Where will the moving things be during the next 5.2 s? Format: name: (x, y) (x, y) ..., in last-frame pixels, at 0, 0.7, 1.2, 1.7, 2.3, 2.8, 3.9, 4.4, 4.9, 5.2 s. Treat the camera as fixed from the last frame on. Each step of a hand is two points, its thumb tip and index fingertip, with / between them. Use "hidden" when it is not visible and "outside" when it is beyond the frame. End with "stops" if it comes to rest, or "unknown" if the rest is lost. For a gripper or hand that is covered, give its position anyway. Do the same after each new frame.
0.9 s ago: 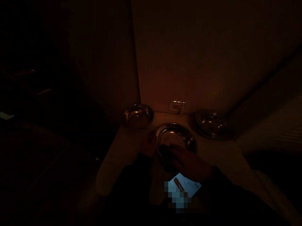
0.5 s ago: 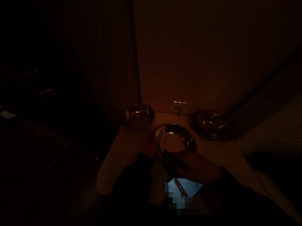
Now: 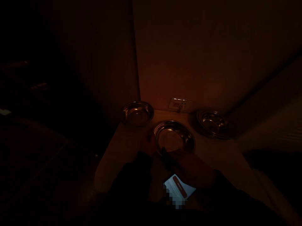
dark green scouring cloth: (169, 160) (171, 162) (164, 157) (161, 156) (168, 160) (170, 160) (172, 160) (169, 158) (167, 156) (167, 160)
right hand: (171, 164)/(164, 154) (171, 162)/(168, 160) (166, 159)/(163, 155) (158, 156)/(158, 154) (167, 162)/(166, 158) (171, 163)/(166, 156) (175, 165)/(169, 156) (171, 161)/(166, 154) (167, 158)/(164, 149) (170, 161)/(163, 154)

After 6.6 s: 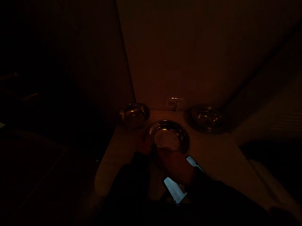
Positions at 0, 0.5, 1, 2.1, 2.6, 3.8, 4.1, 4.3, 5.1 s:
dark green scouring cloth: (158, 158) (176, 155) (182, 147) (164, 139) (160, 148) (165, 149) (161, 146) (162, 138) (164, 150)
right hand: (157, 158)/(154, 152) (179, 158)/(174, 154) (183, 142)/(180, 139) (164, 137)/(161, 133) (163, 146)/(158, 147) (168, 153)/(163, 155) (163, 146)/(158, 148) (163, 137)/(158, 137) (166, 152)/(162, 153)

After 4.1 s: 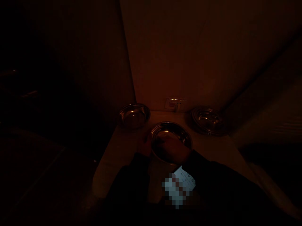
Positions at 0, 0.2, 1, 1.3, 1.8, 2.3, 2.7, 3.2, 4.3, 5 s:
dark green scouring cloth: (161, 148) (162, 139) (165, 152) (168, 140) (162, 152) (170, 141) (166, 152) (161, 136) (158, 129) (158, 149)
right hand: (163, 148)/(158, 149) (163, 138)/(159, 138) (166, 154)/(163, 155) (168, 136)/(165, 137) (164, 151)/(160, 151) (170, 136)/(168, 136) (168, 154)/(162, 154) (160, 133)/(157, 127) (161, 127)/(155, 123) (159, 147)/(147, 147)

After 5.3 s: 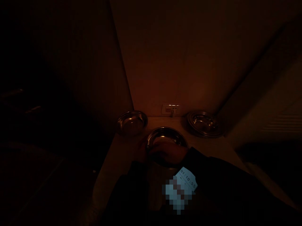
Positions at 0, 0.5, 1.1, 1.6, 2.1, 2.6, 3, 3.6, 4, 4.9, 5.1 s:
dark green scouring cloth: (158, 157) (175, 159) (183, 151) (174, 129) (161, 133) (169, 160) (165, 141) (163, 135) (153, 146) (164, 143) (167, 142)
right hand: (161, 155)/(147, 158) (183, 162)/(172, 169) (190, 156)/(180, 156) (175, 134)/(169, 134) (163, 136)/(157, 135) (176, 161)/(167, 165) (167, 140)/(162, 136) (167, 133)/(162, 128) (155, 146)/(146, 140) unknown

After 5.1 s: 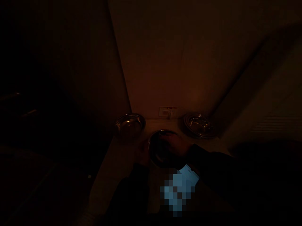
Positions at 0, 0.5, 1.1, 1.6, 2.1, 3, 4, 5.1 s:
dark green scouring cloth: (164, 145) (158, 157) (168, 147) (141, 169) (128, 183) hidden hidden hidden
shallow steel plate: (168, 149) (166, 149) (168, 146) (168, 146) (168, 146) (168, 145) (171, 142) (170, 141)
left hand: (146, 141)/(149, 140) (145, 141)/(148, 140) (144, 143)/(145, 142) (135, 155)/(132, 150) (119, 166)/(119, 158) (134, 166)/(136, 152) (155, 141)/(157, 139) (154, 127)/(154, 129)
right hand: (163, 147)/(156, 144) (161, 159)/(153, 158) (170, 141)/(164, 134) (144, 169)/(141, 154) (129, 172)/(131, 161) (183, 145)/(177, 141) (191, 140)/(186, 142) (204, 137)/(202, 141)

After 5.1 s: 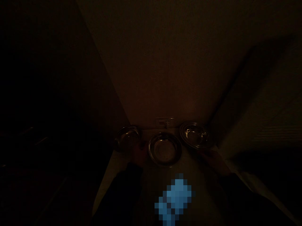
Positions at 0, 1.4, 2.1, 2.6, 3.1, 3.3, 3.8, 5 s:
stack of steel plates: (196, 136) (195, 136) (195, 137) (199, 133) (194, 130) (189, 130) (175, 136) (166, 148)
left hand: (148, 142)/(149, 142) (184, 127)/(182, 130) (184, 126)/(182, 127) (184, 123)/(183, 125) (178, 119)/(179, 121) (172, 119)/(174, 120) unknown
right hand: (198, 150)/(197, 153) (216, 140)/(214, 142) (215, 139)/(213, 141) (219, 136)/(217, 137) (218, 131)/(216, 135) (213, 131)/(210, 134) (194, 137)/(193, 140) (182, 149)/(180, 152)

